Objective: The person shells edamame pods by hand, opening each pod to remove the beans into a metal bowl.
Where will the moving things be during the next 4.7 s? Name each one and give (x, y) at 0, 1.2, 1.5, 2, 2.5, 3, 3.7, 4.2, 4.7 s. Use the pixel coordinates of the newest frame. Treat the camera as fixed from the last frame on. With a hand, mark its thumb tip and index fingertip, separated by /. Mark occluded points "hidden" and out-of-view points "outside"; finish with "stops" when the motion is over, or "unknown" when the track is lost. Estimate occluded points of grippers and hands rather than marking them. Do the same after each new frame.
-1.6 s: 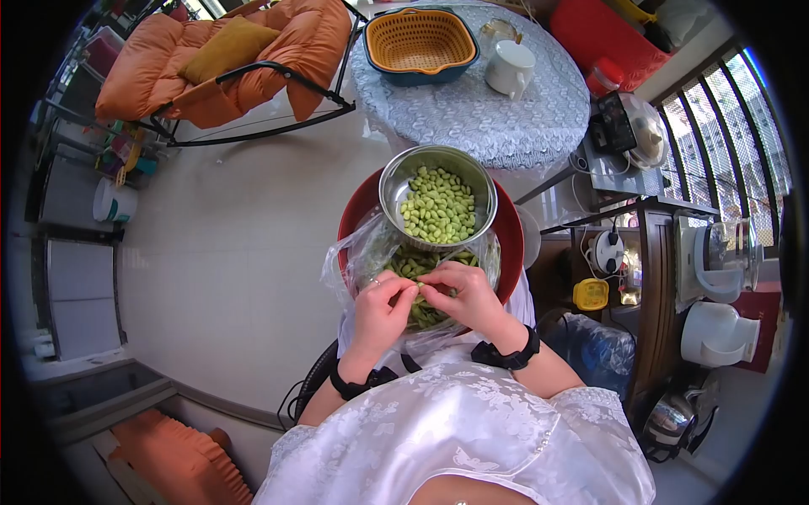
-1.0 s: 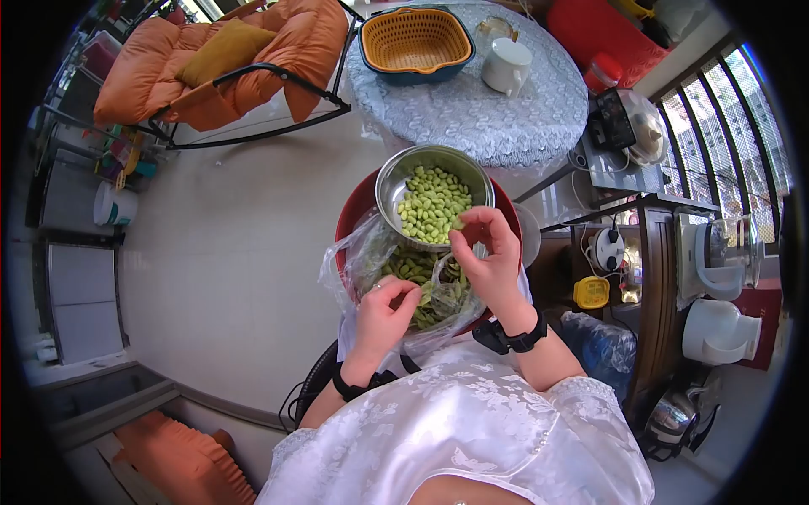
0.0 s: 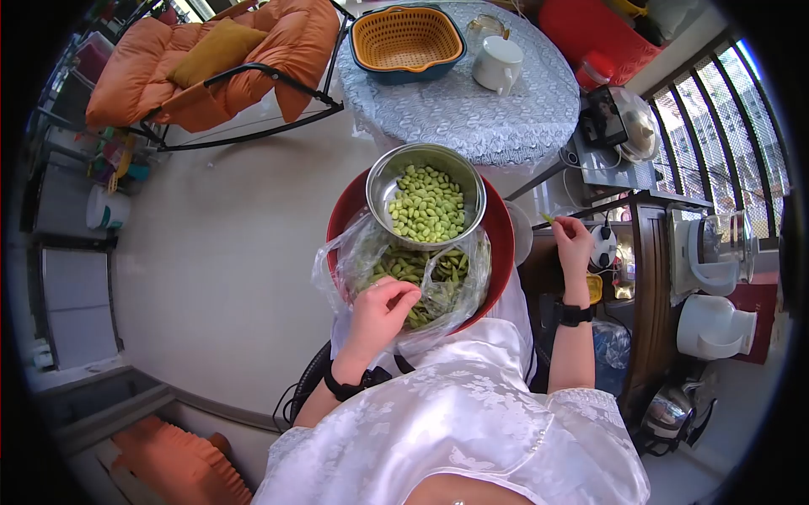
right hand: (555, 223)/(557, 219) (441, 290)/(438, 282) (425, 292)/(424, 278) (425, 291)/(427, 276) (431, 285)/(428, 273) (429, 285)/(427, 281) (428, 287)/(430, 288) (426, 287)/(432, 284) (427, 282)/(431, 281)

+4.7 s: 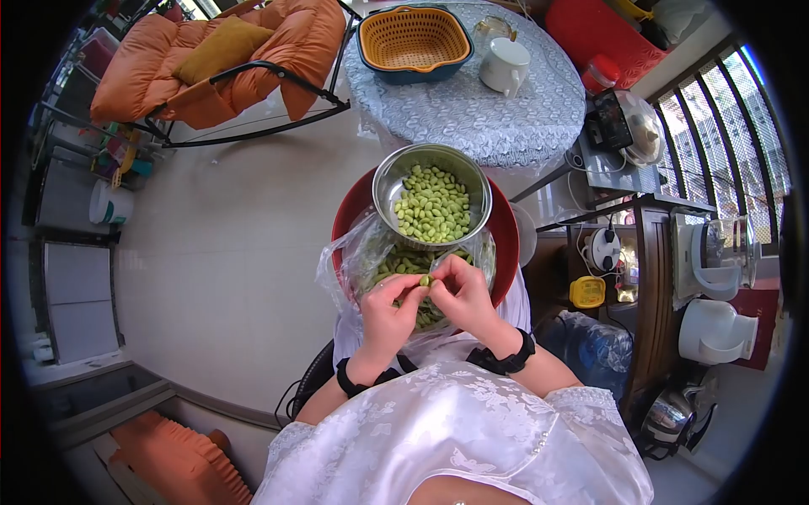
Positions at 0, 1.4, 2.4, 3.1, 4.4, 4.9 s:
left hand: (422, 290)/(419, 277) (412, 288)/(412, 291) (411, 291)/(410, 292) (416, 297)/(414, 297) (425, 312)/(420, 299) (429, 300)/(427, 282)
right hand: (432, 283)/(436, 281) (451, 214)/(456, 206) outside (436, 304)/(433, 281) (450, 271)/(452, 265) (447, 276)/(441, 271)

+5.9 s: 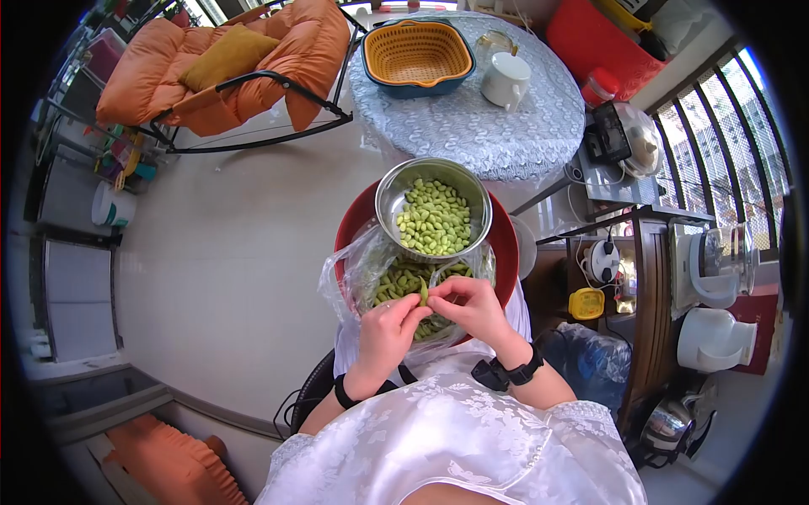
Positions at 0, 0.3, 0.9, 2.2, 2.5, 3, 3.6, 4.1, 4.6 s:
green edamame pod: (423, 293) (425, 293) (424, 294) (419, 293) (422, 298) (414, 294) (416, 296) (425, 296) (437, 305)
left hand: (428, 310)/(418, 299) (426, 310)/(419, 302) (421, 307)/(419, 298) (412, 294)/(414, 295) (416, 297)/(417, 299) (416, 295)/(408, 305) (410, 293)/(404, 308) (422, 300)/(414, 301) (431, 307)/(426, 298)
right hand: (432, 300)/(430, 296) (429, 301)/(428, 298) (427, 302)/(430, 299) (425, 296)/(426, 285) (430, 294)/(433, 289) (420, 308)/(423, 297) (444, 270)/(449, 263) (441, 268)/(442, 253) (456, 309)/(452, 302)

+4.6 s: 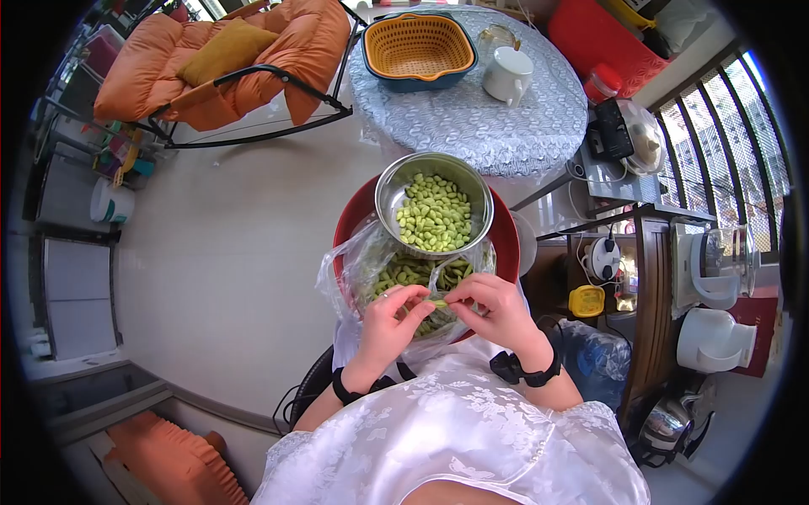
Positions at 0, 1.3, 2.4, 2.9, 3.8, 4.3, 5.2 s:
right hand: (456, 307)/(453, 300) (502, 266)/(502, 258) (435, 292)/(440, 290) (431, 301)/(432, 295) (428, 301)/(431, 302) stops

